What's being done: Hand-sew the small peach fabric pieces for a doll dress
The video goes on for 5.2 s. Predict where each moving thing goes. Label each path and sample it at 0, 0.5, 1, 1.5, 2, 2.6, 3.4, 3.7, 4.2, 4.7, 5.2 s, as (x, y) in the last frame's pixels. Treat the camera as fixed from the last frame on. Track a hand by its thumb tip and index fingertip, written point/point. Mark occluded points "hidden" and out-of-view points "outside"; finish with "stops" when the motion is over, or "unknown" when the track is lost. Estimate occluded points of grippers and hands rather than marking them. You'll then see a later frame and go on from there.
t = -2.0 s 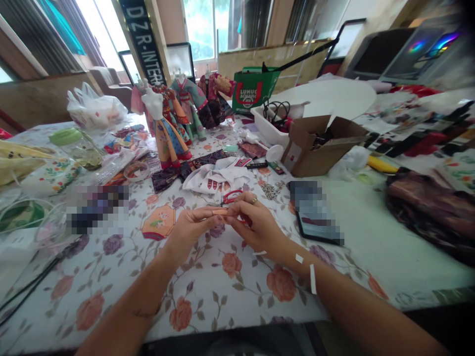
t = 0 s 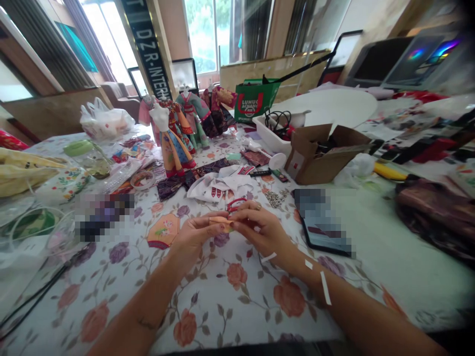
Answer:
small folded peach fabric piece: (221, 222) (220, 222) (220, 222) (219, 221) (220, 222) (218, 223) (223, 224) (219, 224) (221, 227) (228, 226) (237, 235)
left hand: (225, 225)/(228, 223) (225, 225)/(228, 222) (227, 229)/(229, 224) (226, 226)/(228, 221) (228, 227)/(230, 223) (229, 230)/(228, 228) (226, 226)/(230, 221) (228, 229)/(227, 230) (227, 229)/(226, 231) (214, 216)/(221, 218) (225, 228)/(235, 228)
right hand: (233, 222)/(229, 222) (234, 222)/(229, 224) (233, 224)/(228, 225) (233, 224)/(226, 227) (230, 225)/(233, 231) (228, 227)/(228, 231) (232, 224)/(229, 229) (231, 229)/(228, 233) (230, 227)/(231, 234) (236, 221)/(239, 228) (232, 226)/(228, 228)

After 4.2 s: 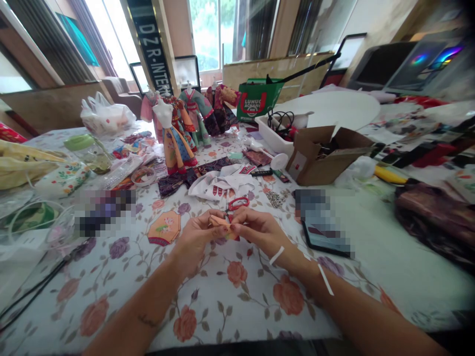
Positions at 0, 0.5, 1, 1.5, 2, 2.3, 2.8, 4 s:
small folded peach fabric piece: (223, 225) (231, 224) (239, 233) (241, 235) (235, 230) (236, 231) (236, 226) (232, 226)
left hand: (229, 227)/(229, 229) (216, 214)/(223, 216) (227, 226)/(237, 227) (227, 227)/(238, 228) (224, 223)/(234, 222) (224, 221)/(232, 225) (223, 220)/(232, 219) (227, 223)/(230, 225)
right hand: (233, 225)/(233, 233) (239, 219)/(242, 226) (234, 224)/(230, 226) (234, 217)/(233, 225) (235, 214)/(228, 218) (230, 216)/(231, 224) (238, 211)/(228, 217) (235, 230)/(234, 227)

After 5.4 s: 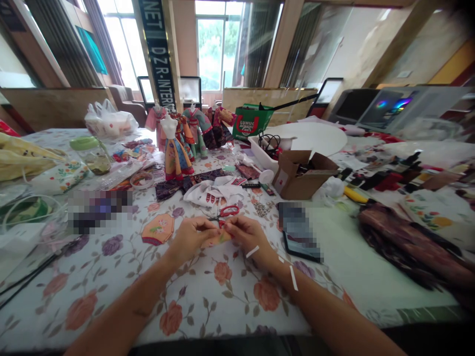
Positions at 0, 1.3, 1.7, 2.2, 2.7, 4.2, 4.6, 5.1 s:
left hand: (220, 231)/(218, 235) (223, 231)/(220, 235) (224, 230)/(221, 234) (221, 225)/(219, 229) (216, 219)/(217, 227) (220, 227)/(221, 221) (221, 230)/(225, 227) (223, 227)/(228, 239)
right hand: (227, 222)/(225, 231) (223, 228)/(224, 235) (222, 227)/(225, 234) (224, 224)/(226, 230) (226, 221)/(225, 226) (225, 224)/(224, 230) (225, 223)/(232, 230) (231, 216)/(230, 220)

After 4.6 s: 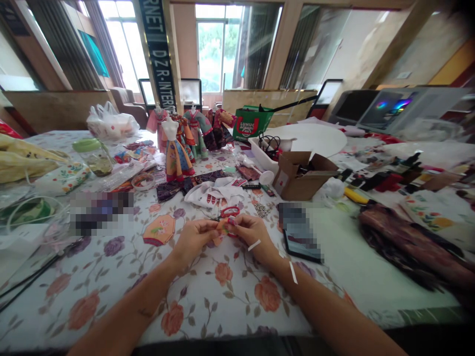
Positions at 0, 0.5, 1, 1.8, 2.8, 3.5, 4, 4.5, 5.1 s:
small folded peach fabric piece: (221, 231) (226, 236) (220, 244) (217, 238) (210, 224) (210, 219) (222, 224) (221, 224) (217, 224)
left hand: (222, 231)/(225, 228) (223, 228)/(229, 240) (225, 229)/(224, 230) (217, 220)/(215, 223) (203, 212)/(203, 214) (198, 208)/(196, 211) (202, 210)/(207, 224) (223, 229)/(220, 215) (215, 214)/(216, 215)
right hand: (226, 224)/(232, 230) (232, 217)/(231, 221) (224, 224)/(226, 223) (219, 231)/(220, 241) (216, 242)/(217, 229) (228, 226)/(223, 224) (233, 215)/(233, 220) (231, 212)/(228, 221) (229, 215)/(224, 218)

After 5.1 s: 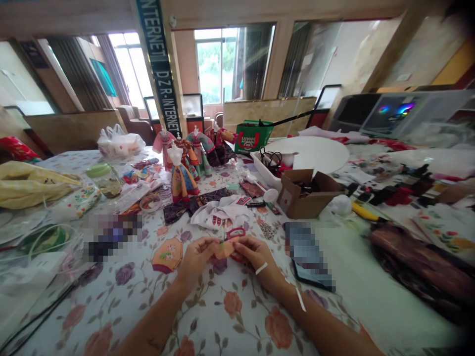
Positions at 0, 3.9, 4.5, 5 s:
small folded peach fabric piece: (223, 249) (175, 221) stops
peach embroidered fabric piece with magenta trim: (167, 255) (170, 253) (208, 277) (203, 267)
left hand: (220, 242)/(221, 240) (166, 243)/(161, 245) (209, 269)/(214, 255) (205, 260)/(212, 260)
right hand: (234, 241)/(230, 243) (249, 264)/(243, 270) (236, 246)/(234, 235) (237, 248)/(241, 238)

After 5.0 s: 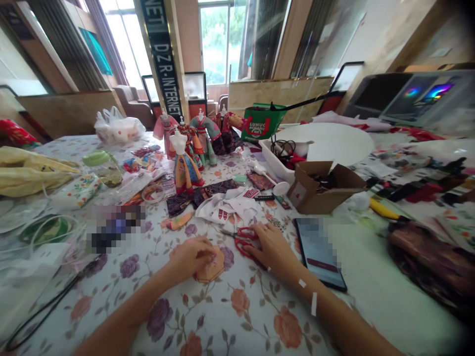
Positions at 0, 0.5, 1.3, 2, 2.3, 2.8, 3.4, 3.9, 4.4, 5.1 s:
red-handled scissors: (242, 238) (242, 242) (251, 233) (249, 235) (249, 235) (251, 234) (239, 222) (241, 226) stops
white cloth with red printed patches: (226, 210) (226, 210) (230, 209) (229, 187) (232, 198) (228, 201) stops
left hand: (212, 257)/(219, 257) (215, 257)/(224, 254) (206, 223)/(212, 218) (220, 156)/(220, 157) (224, 191)/(230, 186) (220, 191)/(220, 181) (248, 257)/(244, 258) (241, 254)/(239, 257) (219, 235)/(227, 240) (235, 247)/(242, 234)
right hand: (245, 245)/(249, 234) (243, 248)/(243, 243) (257, 239)/(255, 234) (252, 238)/(249, 232) (252, 238)/(249, 232) (256, 229)/(251, 227) (241, 219)/(234, 218) (246, 220)/(242, 223) (237, 238)/(232, 235) (243, 230)/(241, 230)

